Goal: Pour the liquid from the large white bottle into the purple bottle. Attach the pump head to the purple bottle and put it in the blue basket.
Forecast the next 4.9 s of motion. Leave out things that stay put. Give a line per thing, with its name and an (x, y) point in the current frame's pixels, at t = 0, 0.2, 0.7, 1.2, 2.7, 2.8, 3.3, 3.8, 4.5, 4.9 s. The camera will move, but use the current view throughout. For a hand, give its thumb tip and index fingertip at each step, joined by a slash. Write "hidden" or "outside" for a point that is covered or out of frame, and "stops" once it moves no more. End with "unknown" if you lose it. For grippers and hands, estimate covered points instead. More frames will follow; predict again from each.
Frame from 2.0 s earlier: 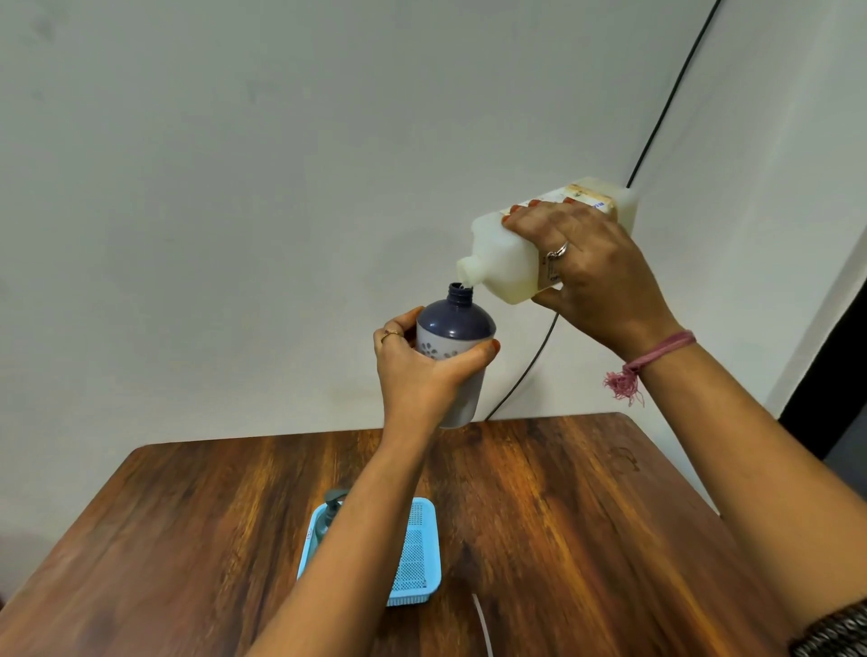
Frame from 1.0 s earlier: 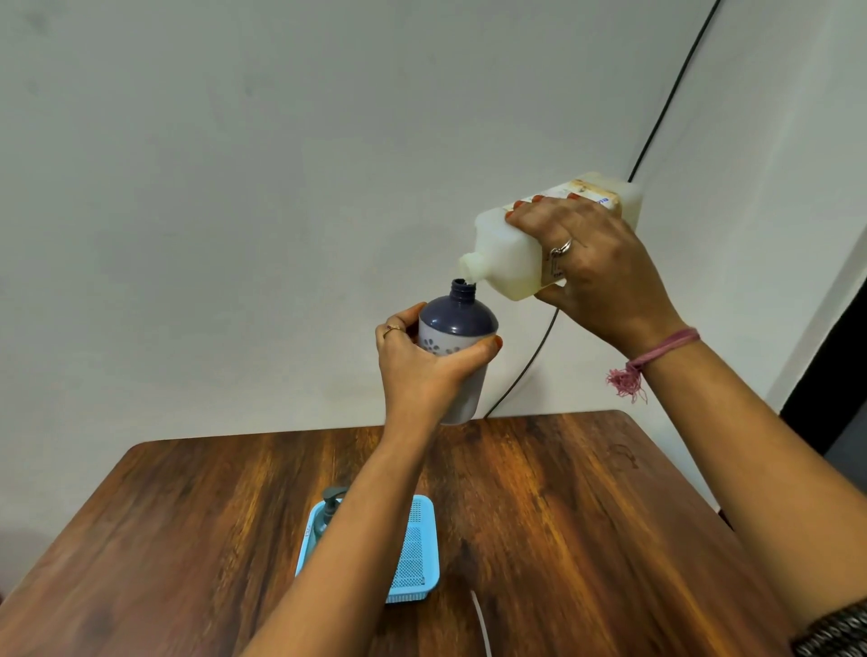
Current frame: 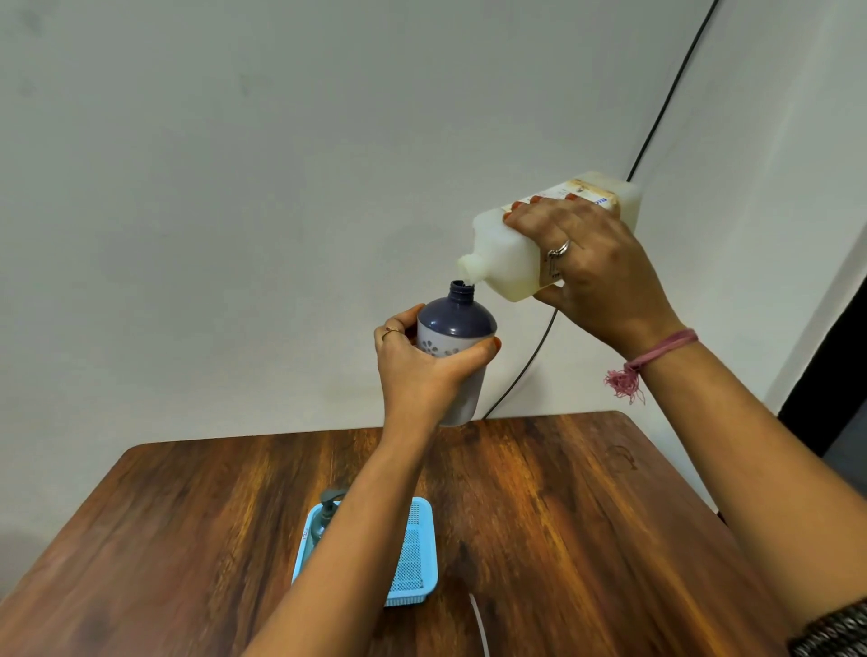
purple bottle: (455, 352) (457, 352) (455, 352) (453, 354) (319, 443) (300, 473) (256, 615) outside outside outside
large white bottle: (549, 237) (551, 237) (549, 237) (548, 238) (431, 401) (423, 435) (402, 580) outside outside outside
left hand: (494, 346)/(424, 305) (494, 346)/(426, 305) (494, 344)/(425, 305) (493, 348)/(423, 306) (348, 451)/(300, 395) (327, 484)/(282, 423) outside/(249, 578) outside outside outside
right hand: (531, 272)/(518, 211) (533, 274)/(518, 211) (531, 272)/(517, 210) (530, 274)/(516, 212) (403, 411)/(449, 355) (396, 443)/(446, 391) (374, 583)/(445, 548) outside outside outside

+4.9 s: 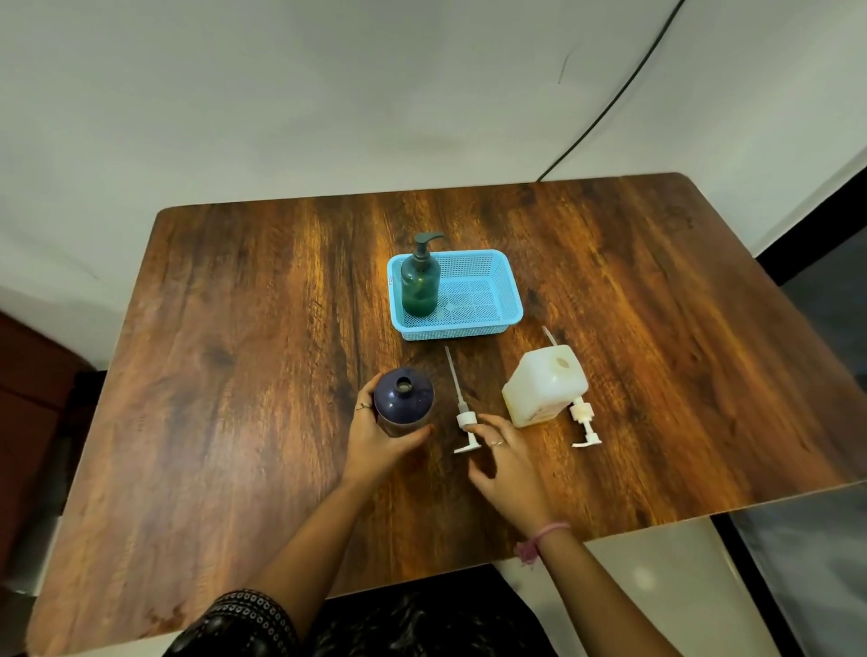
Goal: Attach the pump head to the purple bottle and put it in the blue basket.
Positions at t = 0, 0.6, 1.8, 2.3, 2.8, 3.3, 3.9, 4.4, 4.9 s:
purple bottle: (402, 401) (402, 388) (538, 97) (577, 71) (608, 33) (617, 28) (627, 29) (625, 42) (615, 60)
small white pump head: (466, 417) (463, 401) outside outside outside outside outside outside outside
left hand: (434, 433)/(390, 380) (426, 421)/(391, 372) (581, 104)/(512, 59) (626, 75)/(546, 24) (664, 28)/outside (680, 21)/outside (690, 22)/outside (684, 39)/outside (669, 61)/(576, 3)
right hand: (469, 461)/(464, 424) (465, 437)/(452, 406) outside outside outside outside outside outside outside

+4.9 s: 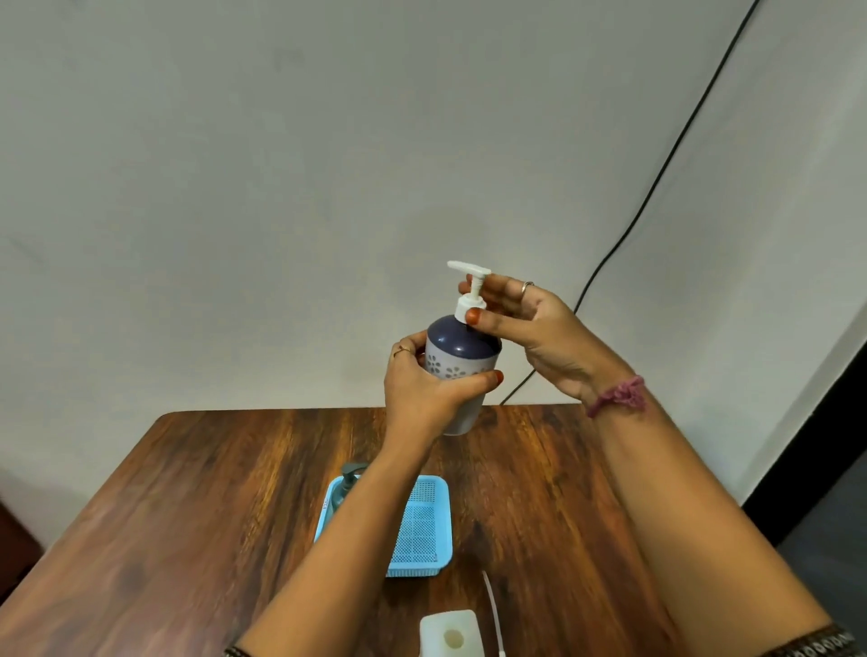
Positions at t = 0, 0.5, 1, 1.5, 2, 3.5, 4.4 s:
purple bottle: (462, 368) (464, 371) (466, 377) (456, 378) (450, 377) (396, 499) (395, 496)
small white pump head: (471, 299) (471, 308) (475, 316) (467, 323) (461, 325) (418, 473) (410, 479)
left hand: (496, 375)/(435, 331) (499, 377)/(439, 336) (498, 387)/(440, 345) (495, 387)/(431, 357) (488, 389)/(427, 360) (380, 572)/(372, 552) (383, 577)/(380, 558)
right hand: (468, 319)/(465, 284) (471, 328)/(462, 301) (468, 332)/(461, 304) (452, 336)/(458, 311) (446, 335)/(457, 310) (421, 526)/(418, 466) (422, 528)/(412, 475)

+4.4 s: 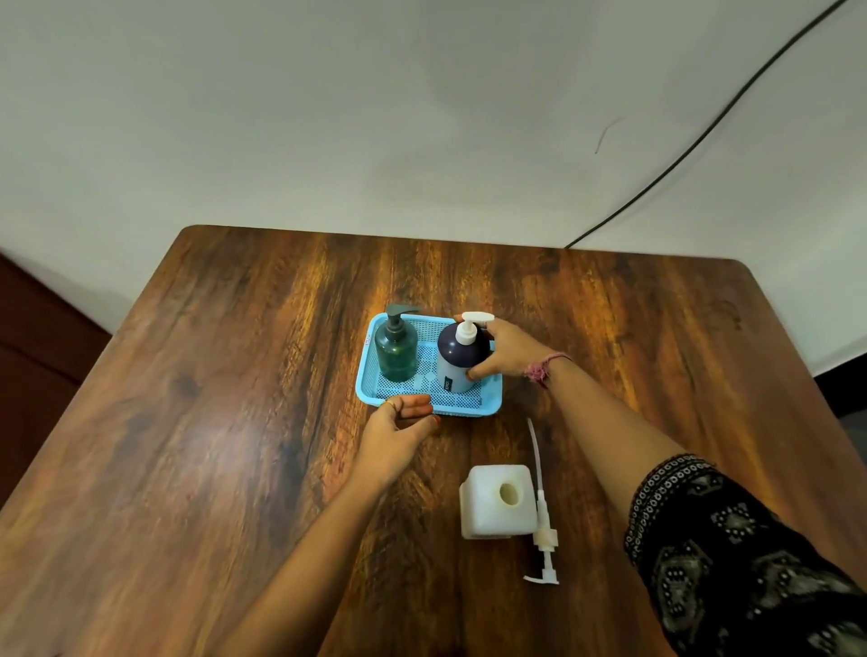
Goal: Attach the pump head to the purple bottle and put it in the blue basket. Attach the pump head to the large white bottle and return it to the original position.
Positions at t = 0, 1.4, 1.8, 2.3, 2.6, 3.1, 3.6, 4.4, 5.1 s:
purple bottle: (461, 358) (513, 415) stops
large white bottle: (497, 501) (522, 509) (525, 486) (532, 382) (536, 342) (545, 319) (565, 299) (580, 288) (581, 283)
small white pump head: (467, 329) (495, 353) stops
white pump head with cream collar: (545, 526) (570, 536) (610, 525) (805, 359) outside outside outside (807, 136) (830, 122)
left hand: (432, 421)/(429, 403) (534, 551)/(509, 471) (536, 513)/(510, 439) (559, 384)/(508, 309) (565, 346)/(515, 265) (577, 319)/(530, 238) (606, 292)/(542, 209) (626, 273)/(563, 190) (630, 267)/(563, 181)
right hand: (473, 376)/(464, 320) (581, 564)/(539, 536) (582, 523)/(574, 503) (705, 281)/(671, 261) (862, 3)/(778, 28) outside (718, 27)/(679, 33) (646, 138)/(623, 104) (631, 170)/(638, 96)

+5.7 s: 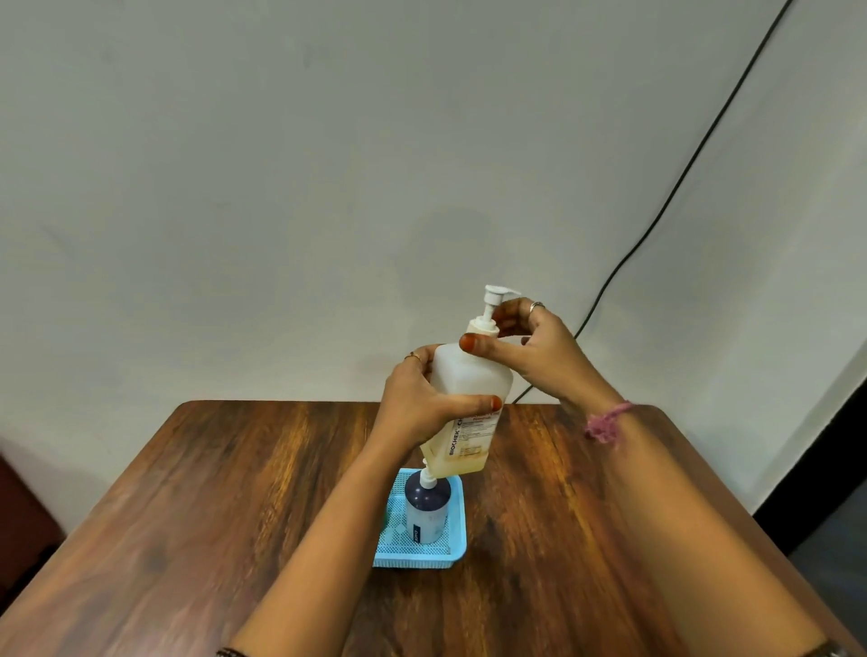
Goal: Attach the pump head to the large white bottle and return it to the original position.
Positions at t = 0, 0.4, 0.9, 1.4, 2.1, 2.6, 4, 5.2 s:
right hand: (464, 338)/(480, 309) (472, 351)/(470, 312) (473, 340)/(472, 314) (486, 333)/(475, 304) (478, 341)/(475, 309) (474, 344)/(482, 323) (482, 342)/(480, 303) (475, 356)/(480, 317)

